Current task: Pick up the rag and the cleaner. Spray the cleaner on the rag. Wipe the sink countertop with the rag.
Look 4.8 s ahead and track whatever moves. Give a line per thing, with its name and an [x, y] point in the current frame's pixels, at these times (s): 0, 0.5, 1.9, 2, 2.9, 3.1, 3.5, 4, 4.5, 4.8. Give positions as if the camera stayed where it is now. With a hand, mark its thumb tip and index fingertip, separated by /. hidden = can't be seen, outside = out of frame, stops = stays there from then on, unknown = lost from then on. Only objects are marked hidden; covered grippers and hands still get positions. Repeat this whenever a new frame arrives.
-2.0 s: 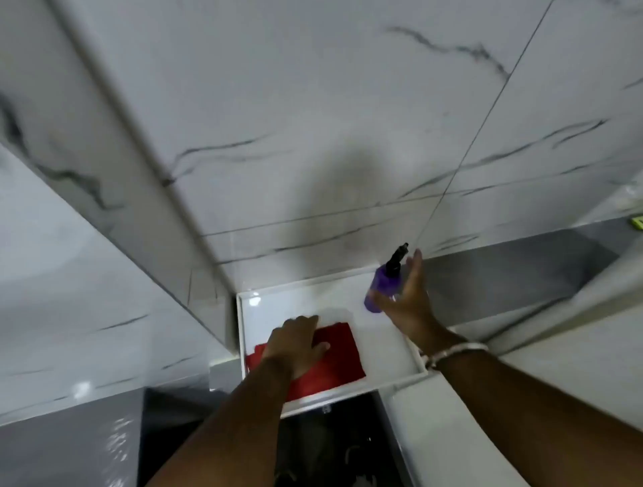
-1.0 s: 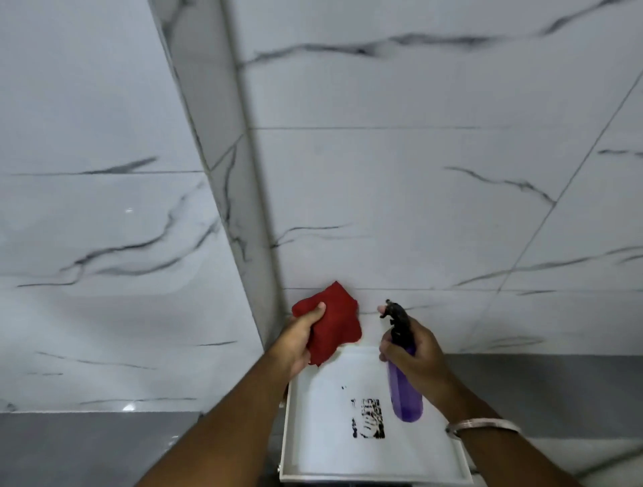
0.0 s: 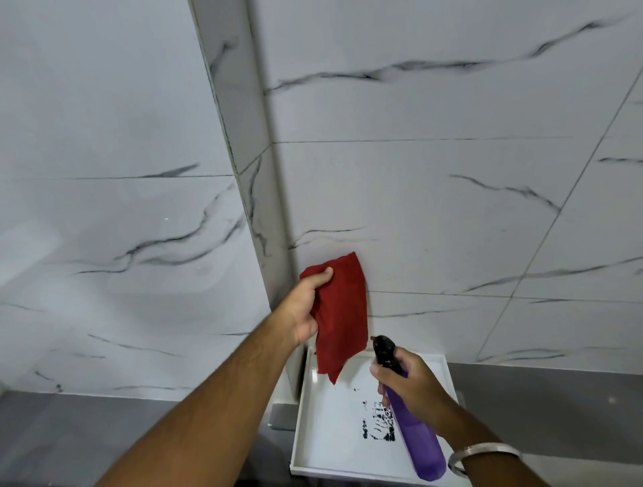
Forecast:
red rag: [340, 313] [344, 328] [165, 430] [148, 437] [161, 419] [170, 476] outside [173, 469] [177, 427] outside
left hand: [336, 273]/[348, 280] [334, 281]/[350, 289] [112, 422]/[144, 402] [96, 456]/[120, 430] [66, 454]/[64, 426] [70, 454]/[65, 427] [69, 449]/[64, 424] [70, 451]/[65, 426] [63, 457]/[50, 434] outside
right hand: [372, 369]/[375, 371] [374, 367]/[377, 366] [191, 440]/[199, 416] [178, 434]/[180, 419] [141, 466]/[140, 436] outside outside outside [176, 457]/[165, 437] outside

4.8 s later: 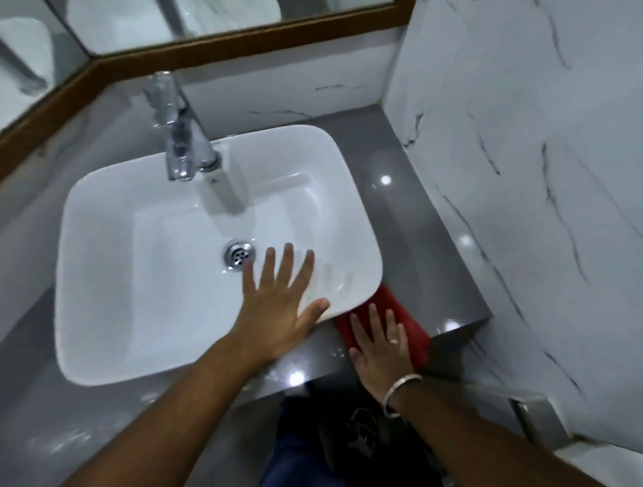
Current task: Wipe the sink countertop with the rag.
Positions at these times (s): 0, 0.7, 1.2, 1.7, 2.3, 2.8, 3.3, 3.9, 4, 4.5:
red rag: [385, 326] [281, 366] [270, 370] [378, 333] [409, 315] [260, 375] [301, 366] [139, 404] [70, 419] [110, 400]
left hand: [324, 302]/[312, 257] [171, 330]/[154, 283] [171, 331]/[156, 286] [178, 337]/[164, 286] [177, 333]/[162, 286] [178, 328]/[163, 284] [58, 381]/[65, 330] [34, 371]/[56, 333] stops
right hand: [356, 351]/[357, 318] [265, 394]/[260, 358] [230, 388]/[248, 354] [339, 342]/[366, 316] [390, 318]/[402, 296] [222, 404]/[227, 368] [260, 378]/[289, 349] [87, 445]/[101, 401] [33, 480]/[35, 442] [94, 445]/[72, 418]

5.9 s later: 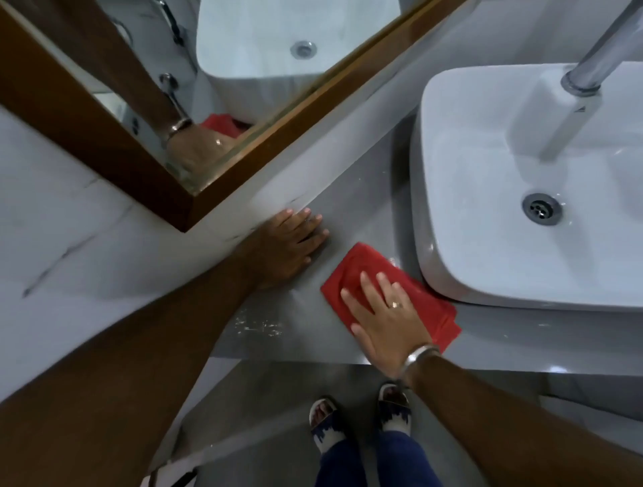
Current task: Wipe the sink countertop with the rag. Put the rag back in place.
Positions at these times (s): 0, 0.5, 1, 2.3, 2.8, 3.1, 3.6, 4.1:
red rag: [390, 301] [336, 309] [283, 303] [270, 327] [327, 281] [327, 317] [328, 304] [498, 467]
left hand: [305, 261]/[315, 229] [83, 311]/outside [25, 308]/outside [10, 309]/outside [17, 311]/outside [149, 317]/[77, 267] [279, 343]/[286, 325] [485, 421]/[475, 406]
right hand: [363, 334]/[350, 299] [307, 349]/[294, 317] [228, 329]/[234, 292] [267, 377]/[235, 343] [320, 322]/[286, 292] [347, 366]/[345, 338] [361, 338]/[353, 316] [555, 485]/[547, 464]

